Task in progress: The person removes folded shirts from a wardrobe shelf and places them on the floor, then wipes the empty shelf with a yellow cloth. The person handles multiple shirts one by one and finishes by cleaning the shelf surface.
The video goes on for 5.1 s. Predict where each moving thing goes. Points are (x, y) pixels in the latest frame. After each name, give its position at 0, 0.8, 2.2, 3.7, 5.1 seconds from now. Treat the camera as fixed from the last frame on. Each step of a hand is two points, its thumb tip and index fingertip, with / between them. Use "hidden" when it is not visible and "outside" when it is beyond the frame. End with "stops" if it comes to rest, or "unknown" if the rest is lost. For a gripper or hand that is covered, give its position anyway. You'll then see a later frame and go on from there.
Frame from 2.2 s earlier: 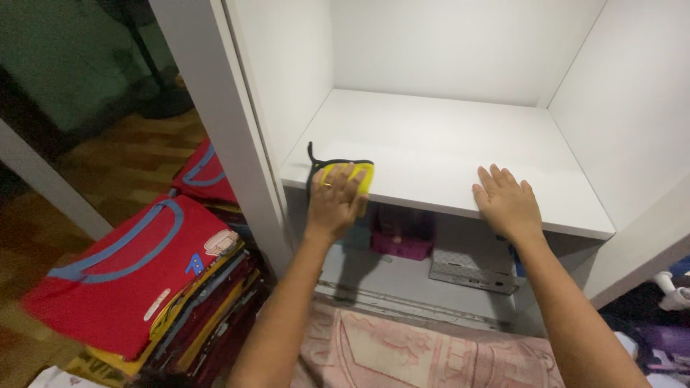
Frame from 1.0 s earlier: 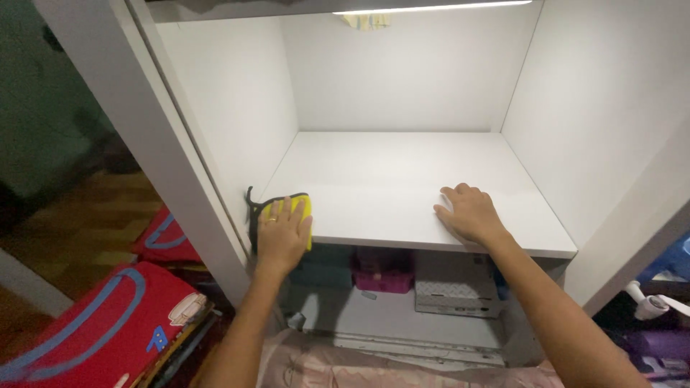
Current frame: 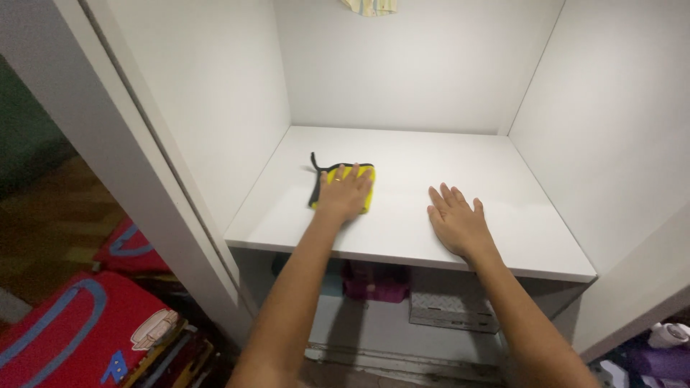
yellow cloth with black trim: (344, 185) (300, 209) (290, 173) (312, 144) (363, 199)
left hand: (366, 188)/(367, 168) (323, 215)/(318, 193) (310, 175)/(302, 159) (329, 143)/(322, 133) (388, 202)/(379, 181)
right hand: (432, 209)/(434, 189) (428, 209)/(430, 189) (417, 190)/(419, 172) (420, 196)/(424, 179) (428, 223)/(437, 203)

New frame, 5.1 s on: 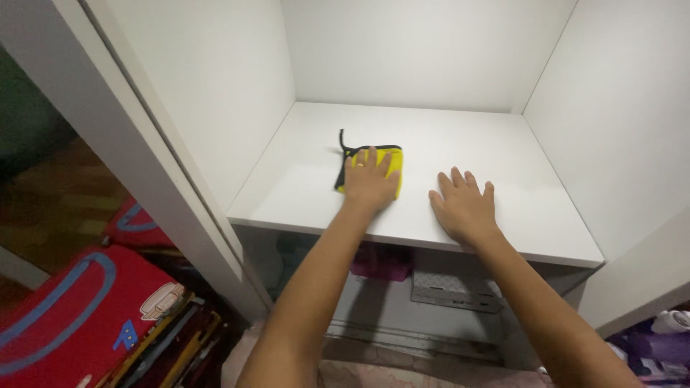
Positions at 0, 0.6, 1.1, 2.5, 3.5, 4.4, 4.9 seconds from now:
yellow cloth with black trim: (371, 170) (377, 193) (275, 191) (364, 224) (347, 214) (347, 175) (277, 175)
left hand: (396, 173)/(387, 152) (399, 202)/(395, 177) (297, 192)/(288, 170) (388, 240)/(379, 216) (374, 218)/(361, 197) (370, 178)/(366, 159) (301, 174)/(292, 157)

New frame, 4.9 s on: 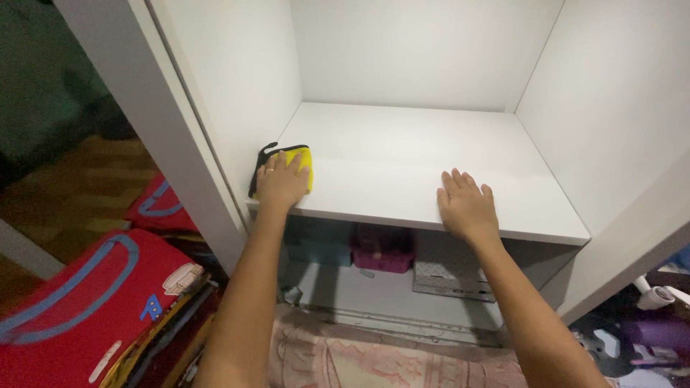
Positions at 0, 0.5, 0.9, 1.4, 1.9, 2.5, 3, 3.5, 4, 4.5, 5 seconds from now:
yellow cloth with black trim: (284, 169) (337, 185) (395, 172) (365, 145) (303, 145) (370, 152) (397, 125) (340, 120) (311, 124) (298, 150) (285, 177)
left hand: (306, 168)/(297, 153) (361, 188)/(356, 168) (419, 175)/(413, 157) (386, 145)/(380, 132) (323, 144)/(317, 132) (392, 153)/(388, 138) (416, 128)/(414, 115) (359, 120)/(354, 109) (330, 124)/(323, 113) (319, 150)/(313, 136) (308, 179)/(302, 160)
right hand: (442, 192)/(448, 173) (443, 191)/(449, 171) (434, 172)/(440, 162) (425, 160)/(432, 142) (427, 163)/(432, 147) (427, 162)/(433, 144) (426, 164)/(432, 146) (427, 165)/(433, 148) (433, 165)/(441, 148) (430, 167)/(437, 150) (435, 186)/(440, 168)

